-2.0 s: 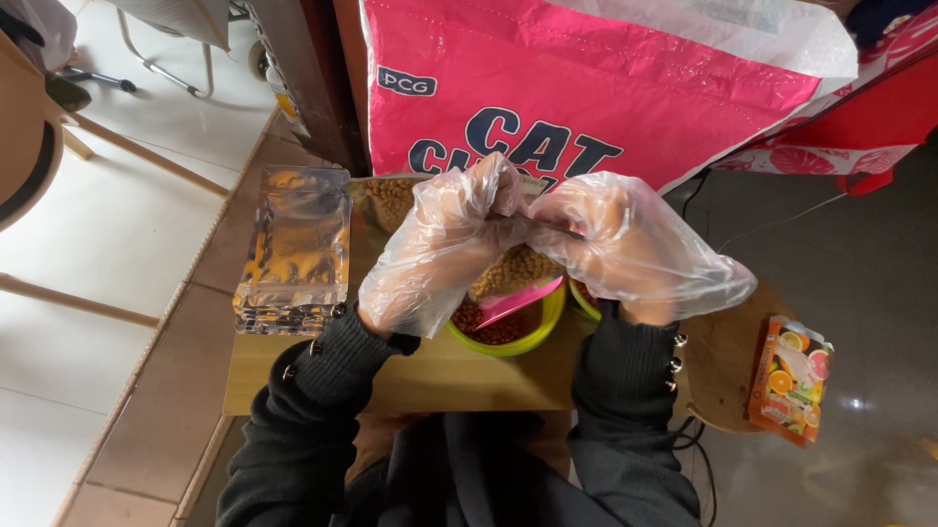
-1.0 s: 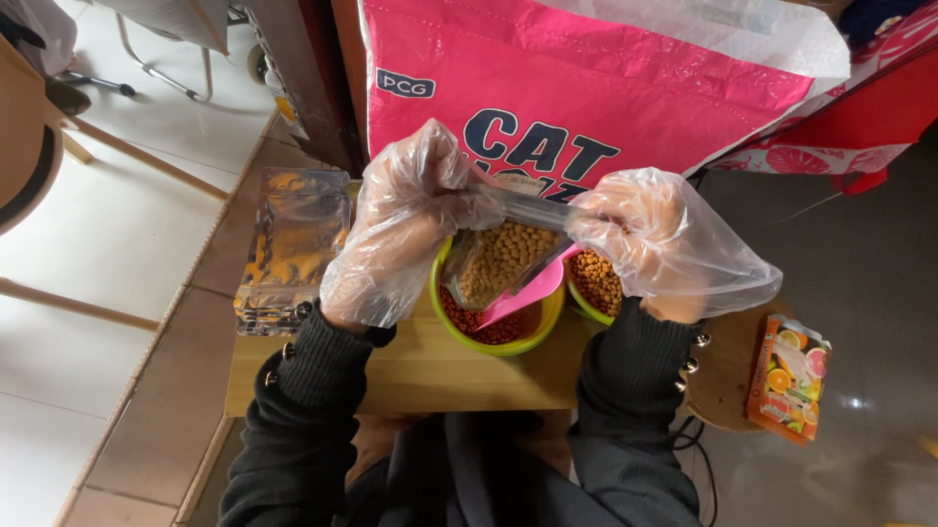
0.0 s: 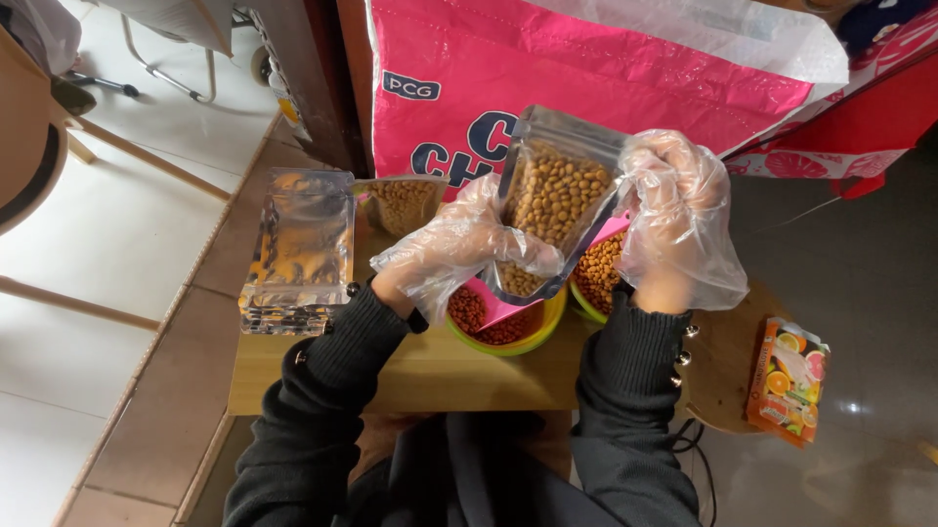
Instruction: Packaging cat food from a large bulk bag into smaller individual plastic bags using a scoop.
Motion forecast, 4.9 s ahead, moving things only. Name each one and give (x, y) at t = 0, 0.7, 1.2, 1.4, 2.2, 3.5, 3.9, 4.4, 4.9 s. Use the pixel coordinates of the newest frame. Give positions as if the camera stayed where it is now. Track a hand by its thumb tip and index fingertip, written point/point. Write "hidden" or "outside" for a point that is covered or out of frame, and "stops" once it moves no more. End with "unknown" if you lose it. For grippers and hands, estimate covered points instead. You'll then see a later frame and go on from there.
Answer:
clear pouch filled with kibble: (551, 202) (564, 191) (493, 236) (428, 243) (400, 249) (391, 226) stops
clear pouch filled with kibble: (402, 203) (402, 203) (402, 203) (402, 203) (402, 203) (386, 167) (400, 173) stops
left hand: (579, 248)/(570, 193) (589, 273)/(586, 212) (527, 325)/(504, 260) (466, 324)/(439, 254) (373, 244)/(365, 225) (338, 217)/(341, 195) (249, 257)/(256, 235) (300, 307)/(258, 260) (301, 311)/(270, 273)
right hand: (634, 161)/(618, 176) (608, 156)/(609, 169) (523, 193)/(530, 187) (464, 217)/(468, 215) (421, 233)/(427, 223) (407, 166)/(409, 177) (429, 156)/(426, 142) (366, 316)/(362, 293) (339, 308)/(333, 296)

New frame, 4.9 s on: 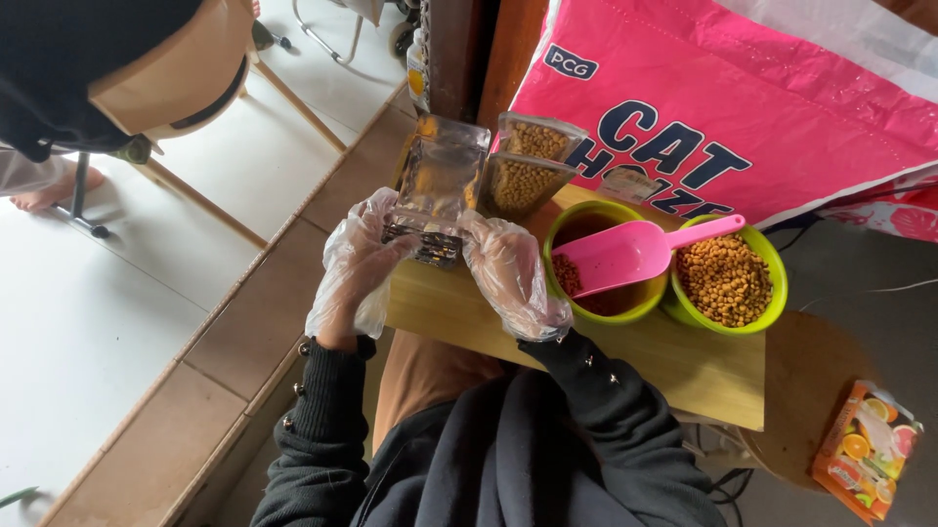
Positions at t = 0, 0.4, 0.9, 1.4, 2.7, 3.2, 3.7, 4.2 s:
empty silver zip pouch: (440, 176) (437, 177) (436, 184) (431, 189) (566, 193) (574, 201) (691, 192) (704, 188)
left hand: (418, 242)/(399, 204) (417, 235)/(402, 201) (408, 224)/(401, 206) (392, 213)/(370, 185) (645, 250)/(672, 162) (635, 245)/(676, 179) (591, 216)/(580, 158) (598, 223)/(618, 139)
right hand: (458, 242)/(456, 230) (474, 223)/(466, 215) (459, 246)/(458, 238) (473, 226)/(472, 226) (675, 234)/(666, 225) (670, 242)/(661, 232) (726, 214)/(717, 216) (725, 211)/(720, 214)

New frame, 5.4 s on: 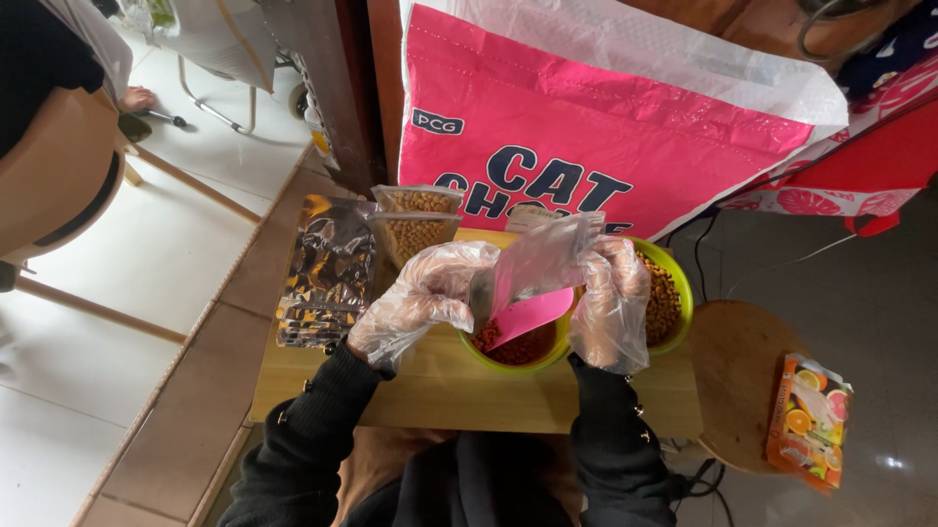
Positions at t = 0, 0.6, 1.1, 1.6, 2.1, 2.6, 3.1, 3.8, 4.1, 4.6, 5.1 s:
empty silver zip pouch: (536, 263) (534, 271) (537, 266) (538, 255) (545, 254) (528, 256) (524, 253) (521, 251) (516, 247) (522, 254) (528, 245)
left hand: (477, 326)/(496, 264) (484, 331)/(505, 286) (478, 318)/(503, 274) (478, 282)/(480, 238) (491, 281)/(497, 251) (464, 270)/(463, 243) (465, 265)/(468, 243) (460, 262)/(457, 241) (450, 244)/(444, 227) (448, 245)/(450, 240) (468, 244)/(453, 242)
right hand: (585, 259)/(581, 266) (585, 260)/(581, 269) (585, 263)/(582, 276) (592, 268)/(588, 277) (589, 265)/(591, 275) (618, 263)/(606, 261) (585, 249)/(613, 234) (580, 251)/(578, 258) (565, 252)/(574, 260) (577, 255)/(575, 261) (579, 253)/(579, 263)

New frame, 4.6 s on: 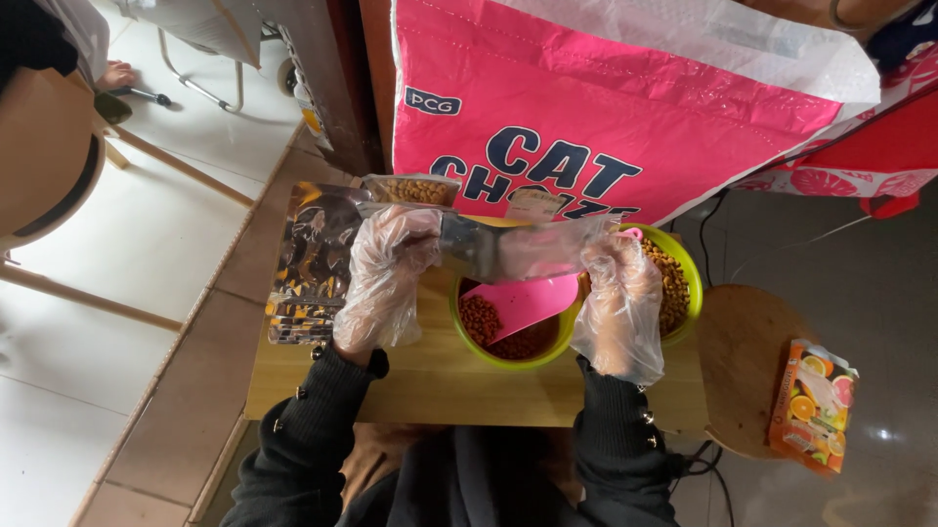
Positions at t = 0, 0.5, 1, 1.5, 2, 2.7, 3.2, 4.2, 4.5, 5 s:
left hand: (446, 239)/(448, 233) (467, 238)/(451, 235) (460, 238)/(449, 238) (456, 229)/(448, 231) (464, 244)/(454, 236) (436, 236)/(431, 248) (448, 248)/(440, 254) (460, 253)/(470, 232) (457, 255)/(459, 235) (456, 247)/(452, 242)
right hand: (584, 249)/(582, 255) (586, 246)/(586, 256) (581, 253)/(573, 258) (570, 258)/(560, 266) (576, 265)/(571, 273) (580, 270)/(579, 280) (589, 272)/(595, 282) (582, 272)/(592, 285) (580, 268)/(588, 281) (580, 264)/(590, 282)

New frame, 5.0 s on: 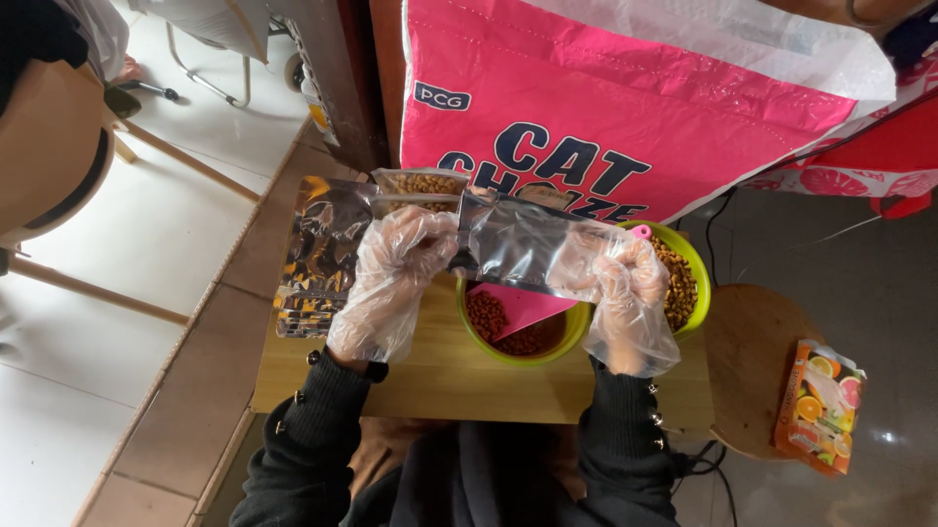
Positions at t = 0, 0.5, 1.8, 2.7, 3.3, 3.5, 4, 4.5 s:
left hand: (465, 241)/(461, 235) (451, 240)/(456, 238) (446, 258)/(463, 231) (457, 256)/(457, 249) (453, 260)/(448, 262) (447, 263)/(443, 266) (446, 265)/(440, 269) (446, 266)/(439, 273)
right hand: (589, 259)/(599, 277) (582, 261)/(591, 280) (628, 257)/(628, 266) (608, 261)/(607, 281) (606, 262)/(602, 282) (606, 254)/(598, 266) (601, 249)/(598, 278) (604, 254)/(604, 278)

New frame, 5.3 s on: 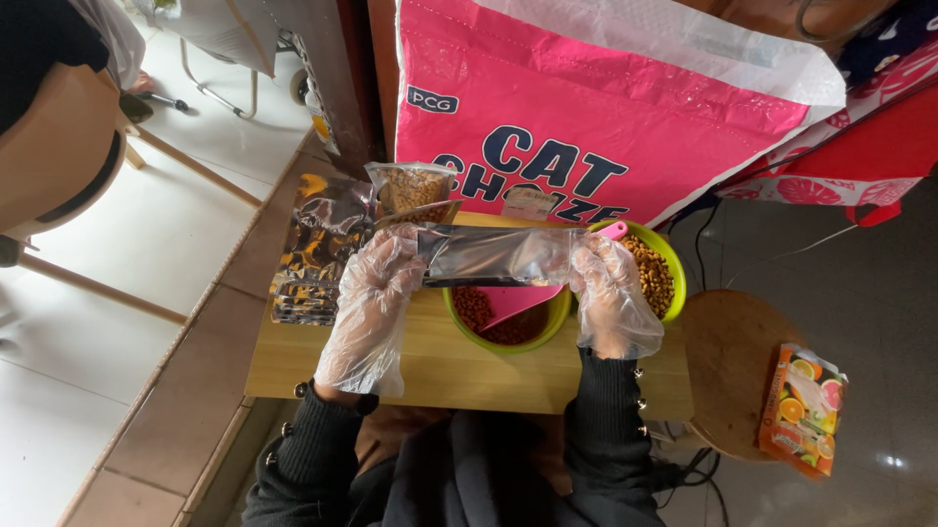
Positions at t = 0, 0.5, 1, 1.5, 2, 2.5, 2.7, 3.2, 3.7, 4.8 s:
empty silver zip pouch: (501, 255) (497, 256) (495, 257) (494, 259) (495, 258) (499, 256) (507, 266) (442, 280) (434, 276) (419, 278)
left hand: (423, 262)/(425, 264) (419, 260)/(424, 265) (421, 262)/(422, 265) (414, 266)/(415, 270) (417, 260)/(413, 269) (435, 258)/(390, 235) (508, 314)/(467, 248) (539, 316)/(537, 234) (545, 292)/(529, 218) (519, 315)/(518, 224)
right hand: (576, 254)/(575, 273) (569, 254)/(569, 277) (568, 255)/(568, 281) (565, 253)/(567, 280) (565, 257)/(566, 277) (562, 254)/(566, 277) (555, 258)/(560, 281) (541, 265)/(542, 276) (541, 265)/(549, 278) (527, 290)/(526, 296)

